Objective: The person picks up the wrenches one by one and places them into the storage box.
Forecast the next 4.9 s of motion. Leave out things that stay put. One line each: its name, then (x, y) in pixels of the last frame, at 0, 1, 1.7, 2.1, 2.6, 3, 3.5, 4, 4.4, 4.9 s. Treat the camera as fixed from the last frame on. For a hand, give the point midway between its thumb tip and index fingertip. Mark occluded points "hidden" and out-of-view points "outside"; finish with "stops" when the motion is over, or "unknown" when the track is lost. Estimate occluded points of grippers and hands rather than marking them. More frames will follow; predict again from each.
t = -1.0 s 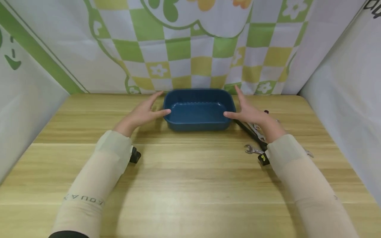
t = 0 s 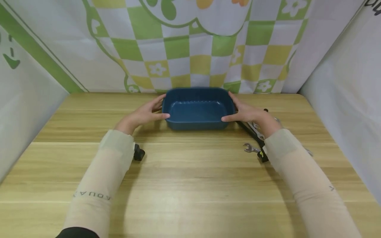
blue plastic storage box: (198, 108) (195, 120) (190, 131) (187, 137) stops
medium silver open-ended wrench: (263, 153) (263, 153) (263, 153) (263, 153) (263, 153) (263, 153) (270, 155) (268, 159) (270, 161) (271, 162)
left hand: (163, 105) (158, 116) (152, 130) (148, 137) (146, 133) (145, 132) (145, 137) stops
right hand: (220, 104) (217, 114) (215, 127) (214, 134) (240, 140) (251, 148) (251, 152) (250, 158) stops

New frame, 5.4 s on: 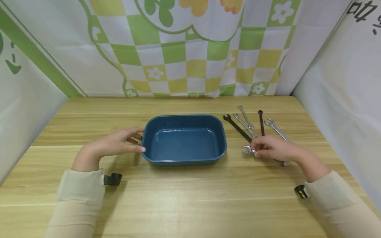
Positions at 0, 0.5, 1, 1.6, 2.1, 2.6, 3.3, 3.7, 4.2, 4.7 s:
medium silver open-ended wrench: (266, 156) (269, 150) (262, 142) (241, 129) (213, 132) (197, 140) (194, 151) (193, 153) stops
right hand: (247, 153) (248, 147) (242, 139) (221, 127) (194, 131) (180, 141) (178, 152) stops

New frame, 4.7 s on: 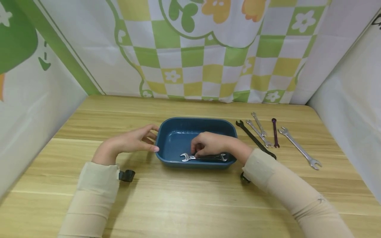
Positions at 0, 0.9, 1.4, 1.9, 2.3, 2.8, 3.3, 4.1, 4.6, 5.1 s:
right hand: (189, 155) (213, 133) (239, 129) (267, 126) (283, 129) (290, 133) (290, 139) (286, 142) (289, 142) (290, 145)

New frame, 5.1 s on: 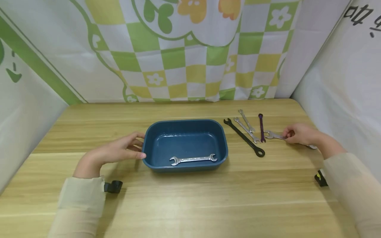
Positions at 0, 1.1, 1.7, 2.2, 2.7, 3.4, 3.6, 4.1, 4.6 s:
large silver open-ended wrench: (291, 140) (291, 141) (294, 137) (289, 134) (281, 132) (256, 125) (245, 123) (222, 126) (205, 134)
right hand: (277, 139) (276, 139) (277, 133) (273, 131) (266, 129) (241, 122) (231, 121) (208, 125) (193, 134)

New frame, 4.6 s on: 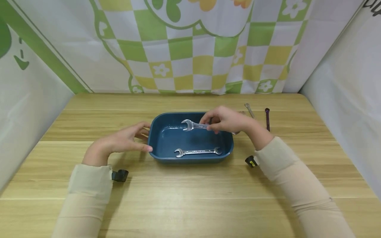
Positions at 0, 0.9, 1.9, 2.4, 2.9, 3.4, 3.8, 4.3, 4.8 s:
large silver open-ended wrench: (211, 128) (199, 138) (199, 142) stops
right hand: (198, 127) (187, 139) (187, 142) (189, 143) (190, 144) (188, 140) (197, 127) (232, 104) (253, 106)

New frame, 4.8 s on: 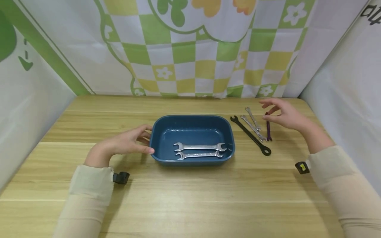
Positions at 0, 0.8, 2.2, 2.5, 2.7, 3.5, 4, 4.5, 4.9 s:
small dark purple wrench: (268, 126) (268, 126) (271, 125) (272, 125) (273, 125) (276, 126) (274, 125) (262, 122) (247, 120)
right hand: (254, 110) (259, 121) (270, 128) (270, 128) (271, 128) (273, 128) (270, 127) (259, 124) (245, 122)

